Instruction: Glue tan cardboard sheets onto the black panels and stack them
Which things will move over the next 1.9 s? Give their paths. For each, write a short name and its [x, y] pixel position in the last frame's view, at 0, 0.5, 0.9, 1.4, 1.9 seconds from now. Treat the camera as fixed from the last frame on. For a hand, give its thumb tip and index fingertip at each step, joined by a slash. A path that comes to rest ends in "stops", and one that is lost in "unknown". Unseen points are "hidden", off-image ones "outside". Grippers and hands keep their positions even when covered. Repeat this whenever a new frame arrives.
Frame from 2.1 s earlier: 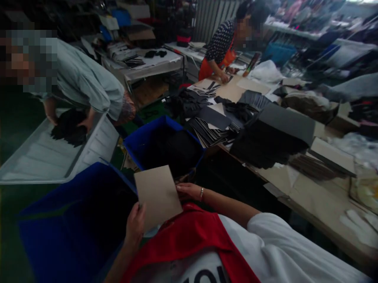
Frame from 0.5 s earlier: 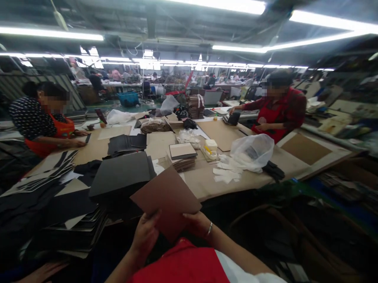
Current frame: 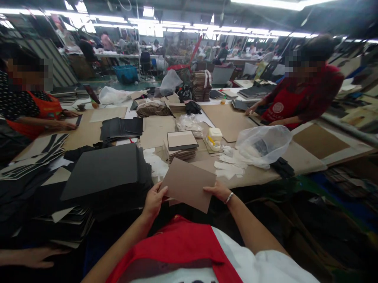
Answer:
tan cardboard sheet: [188, 184] [189, 160] [188, 150] [210, 159] [204, 162]
left hand: [168, 187]/[167, 182] [175, 166]/[174, 169] [183, 151]/[182, 154] [179, 141]/[172, 139] [182, 137]/[176, 137]
right hand: [204, 189]/[200, 181] [202, 139]/[201, 146] [192, 161]/[186, 153] [216, 154]/[209, 156] [211, 160]/[206, 162]

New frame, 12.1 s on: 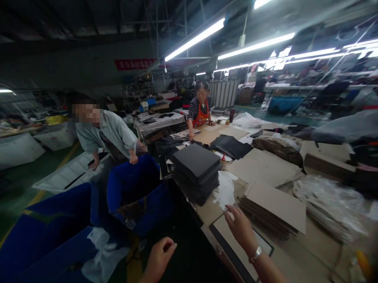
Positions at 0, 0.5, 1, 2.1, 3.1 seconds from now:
plain black panel: [196, 160] [194, 155] [167, 140] [123, 166] [121, 163]
left hand: [175, 242]/[174, 249] [173, 187]/[174, 186] [154, 155]/[162, 154] [114, 166]/[113, 162] [109, 158]/[112, 162]
right hand: [225, 211]/[223, 206] [191, 165]/[193, 167] [183, 144]/[186, 151] [131, 164]/[129, 164] [129, 158]/[130, 159]

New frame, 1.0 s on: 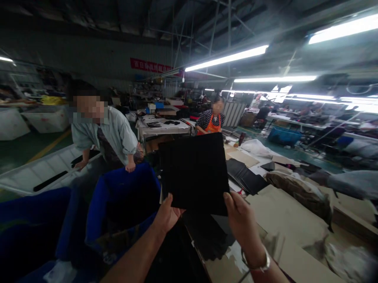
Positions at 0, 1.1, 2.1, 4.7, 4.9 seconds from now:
plain black panel: [194, 174] [119, 184] [116, 179] hidden hidden
left hand: [171, 192]/[179, 187] [107, 183]/[106, 176] [102, 170]/[104, 174] [161, 250]/[156, 254] [161, 267]/[164, 270]
right hand: [226, 195]/[225, 203] [129, 184]/[126, 182] [127, 173]/[128, 174] unknown

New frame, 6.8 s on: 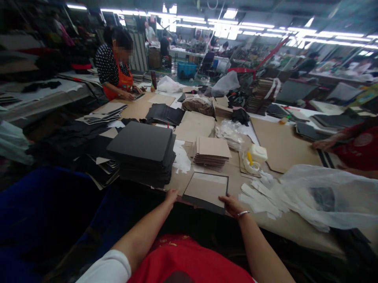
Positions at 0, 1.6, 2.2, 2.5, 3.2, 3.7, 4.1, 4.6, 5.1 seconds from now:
black-edged panel with tan cardboard face: [206, 190] outside outside outside outside [75, 276] [182, 226] [211, 191] [210, 191]
right hand: [218, 198]/[219, 196] outside outside outside outside [105, 230]/[112, 211] [202, 228]/[198, 218] [228, 196]/[231, 192] [202, 188]/[203, 181]

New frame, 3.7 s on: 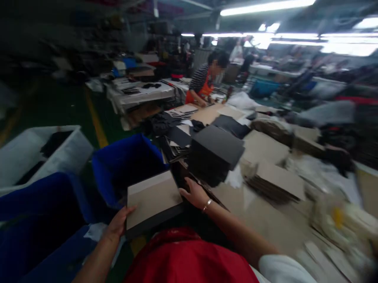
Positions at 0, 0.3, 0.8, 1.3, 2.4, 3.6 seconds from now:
black-edged panel with tan cardboard face: [154, 203] [226, 228] [258, 220] [258, 219] [260, 223] [262, 225]
left hand: [139, 207]/[139, 202] [209, 217]/[207, 213] [204, 223]/[203, 221] [200, 223]/[200, 221] [263, 249]/[259, 228] [266, 250]/[262, 232]
right hand: [180, 187]/[183, 179] [249, 239]/[243, 230] [281, 238]/[286, 238] [250, 211]/[252, 205] [272, 223]/[264, 211] unknown

